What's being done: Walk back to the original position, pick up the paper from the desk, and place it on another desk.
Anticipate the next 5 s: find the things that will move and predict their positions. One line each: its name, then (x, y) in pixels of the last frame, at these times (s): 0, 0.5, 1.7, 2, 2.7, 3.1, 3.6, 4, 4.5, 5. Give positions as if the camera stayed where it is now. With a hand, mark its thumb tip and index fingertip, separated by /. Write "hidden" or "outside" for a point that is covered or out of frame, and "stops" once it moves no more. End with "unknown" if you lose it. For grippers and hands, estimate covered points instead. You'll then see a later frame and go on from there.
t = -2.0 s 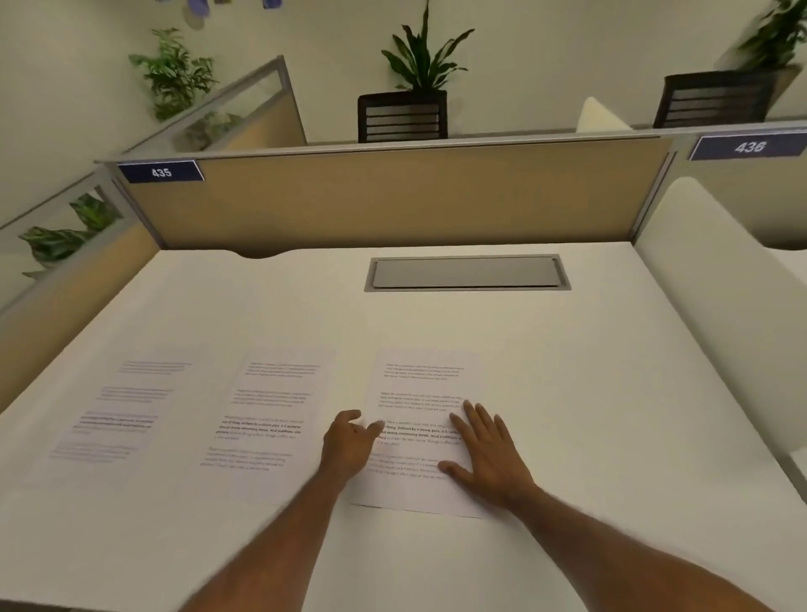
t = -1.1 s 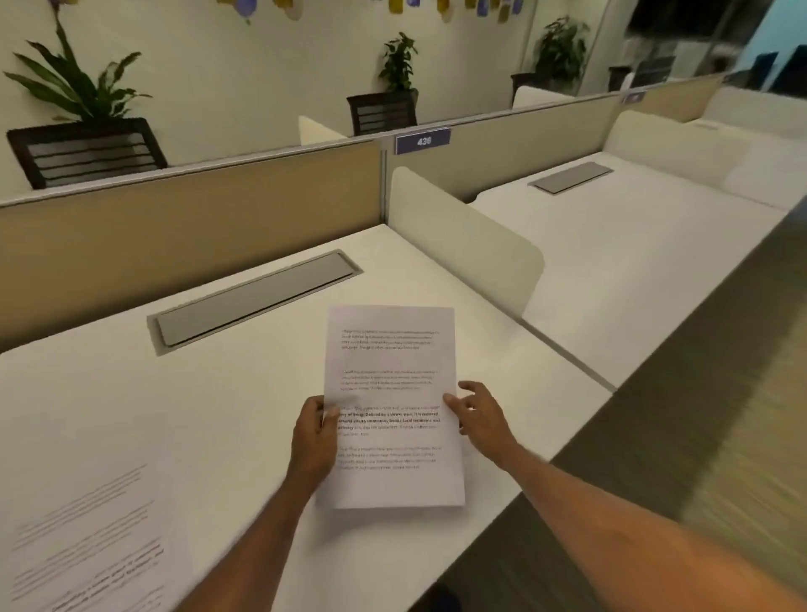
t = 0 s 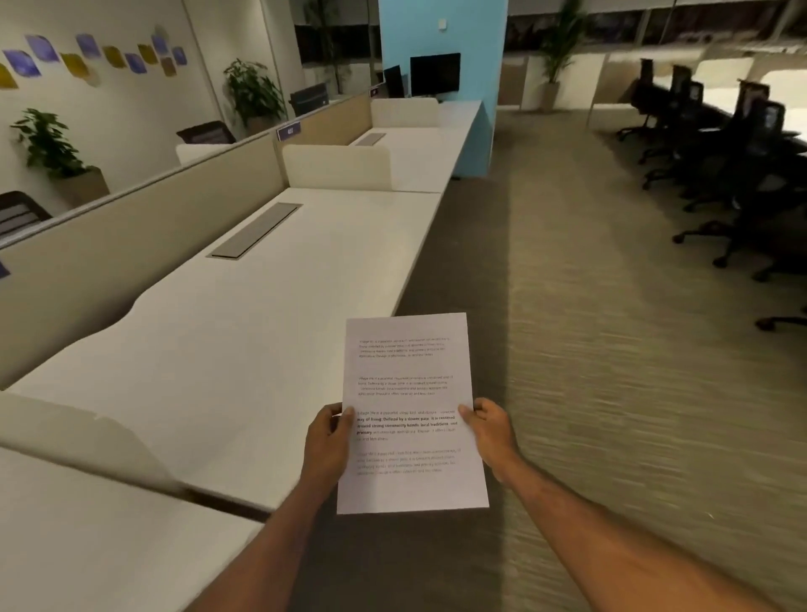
printed white paper sheet: (409, 411) (459, 298) (487, 179) (480, 160) (462, 142) (440, 140) (418, 145) (412, 148) stops
left hand: (351, 408)/(355, 408) (419, 295)/(424, 304) (465, 183)/(469, 189) (461, 162)/(465, 167) (450, 150)/(450, 153) (423, 148)/(422, 153) (419, 150)/(407, 152) stops
right hand: (462, 409)/(462, 417) (497, 305)/(496, 309) (510, 186)/(511, 188) (502, 168)/(500, 168) (479, 141)/(478, 143) (455, 137)/(454, 137) (430, 140)/(429, 142) (420, 144)/(420, 145) (421, 147)/(412, 144) (421, 147)/(413, 147)

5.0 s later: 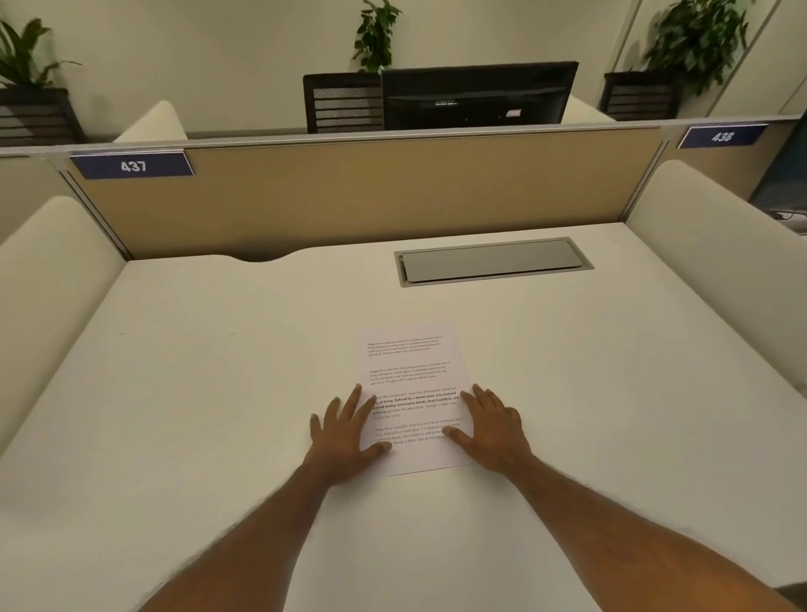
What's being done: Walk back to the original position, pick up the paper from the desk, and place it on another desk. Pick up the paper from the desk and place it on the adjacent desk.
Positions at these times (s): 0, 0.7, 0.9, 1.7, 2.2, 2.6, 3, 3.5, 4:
left hand: (388, 442)/(371, 396) (160, 558)/(111, 507) outside outside unknown
right hand: (446, 425)/(466, 390) (252, 474)/(261, 414) (126, 540)/(135, 466) outside outside outside outside unknown

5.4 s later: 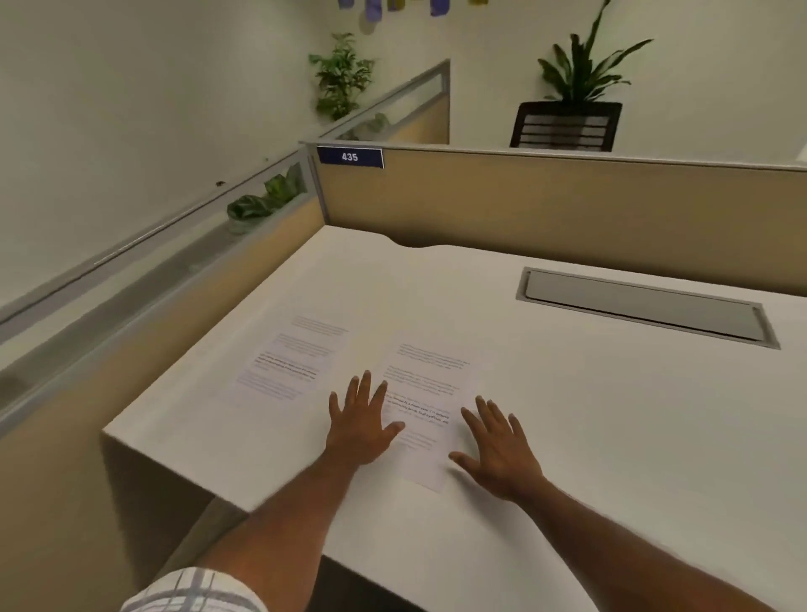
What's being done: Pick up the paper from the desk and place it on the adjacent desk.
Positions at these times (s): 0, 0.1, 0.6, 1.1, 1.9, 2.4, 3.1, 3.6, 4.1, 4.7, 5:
printed white paper sheet: (420, 404) (420, 404) (413, 401) (411, 401) (471, 413) (669, 532) outside hidden hidden hidden outside
left hand: (403, 418)/(380, 379) (392, 409)/(370, 374) (383, 385)/(358, 380) (390, 379)/(374, 370) (420, 389)/(429, 385) (598, 470)/(608, 466) outside unknown
right hand: (454, 448)/(467, 403) (447, 447)/(464, 406) (427, 443)/(455, 407) (427, 443)/(455, 407) (524, 425)/(547, 435) outside unknown

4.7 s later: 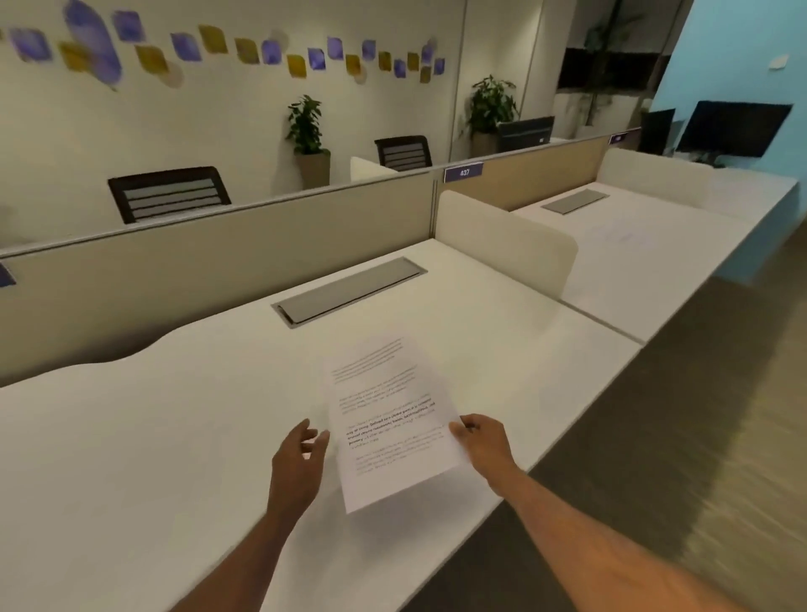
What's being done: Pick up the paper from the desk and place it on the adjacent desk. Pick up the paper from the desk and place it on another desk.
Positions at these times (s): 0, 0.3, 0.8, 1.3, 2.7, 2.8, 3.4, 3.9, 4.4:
printed white paper sheet: (391, 415) (384, 382) (372, 381) (372, 379) hidden hidden hidden hidden hidden
left hand: (324, 432)/(311, 423) (346, 409)/(318, 394) (367, 425)/(337, 400) (370, 421)/(337, 396) unknown
right hand: (455, 425)/(451, 433) (435, 385)/(433, 391) (413, 374)/(419, 357) (407, 382)/(400, 359) outside outside unknown

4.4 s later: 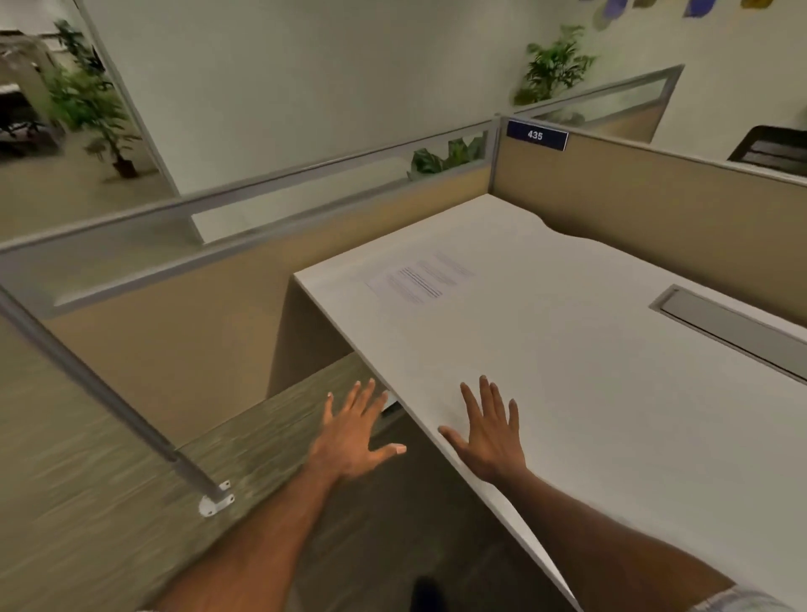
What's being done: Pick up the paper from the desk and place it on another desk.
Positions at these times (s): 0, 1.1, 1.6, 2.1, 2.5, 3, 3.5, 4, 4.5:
printed white paper sheet: (426, 279) (426, 279) (421, 282) (422, 283) (429, 278) (468, 285) (543, 346) (588, 390) (583, 393)
left hand: (406, 444)/(384, 387) (404, 284)/(408, 265) (409, 264)/(405, 251) (403, 263)/(406, 257) (402, 260)/(408, 262) (438, 270)/(443, 270) (492, 321)/(497, 308) (525, 395)/(539, 363) (524, 391)/(539, 362)
right hand: (443, 424)/(465, 382) (417, 295)/(446, 284) (415, 305)/(452, 294) (415, 306)/(452, 294) (440, 290)/(475, 294) (485, 310)/(487, 308) (563, 381)/(568, 379) (631, 430)/(642, 434) (588, 433)/(628, 424)

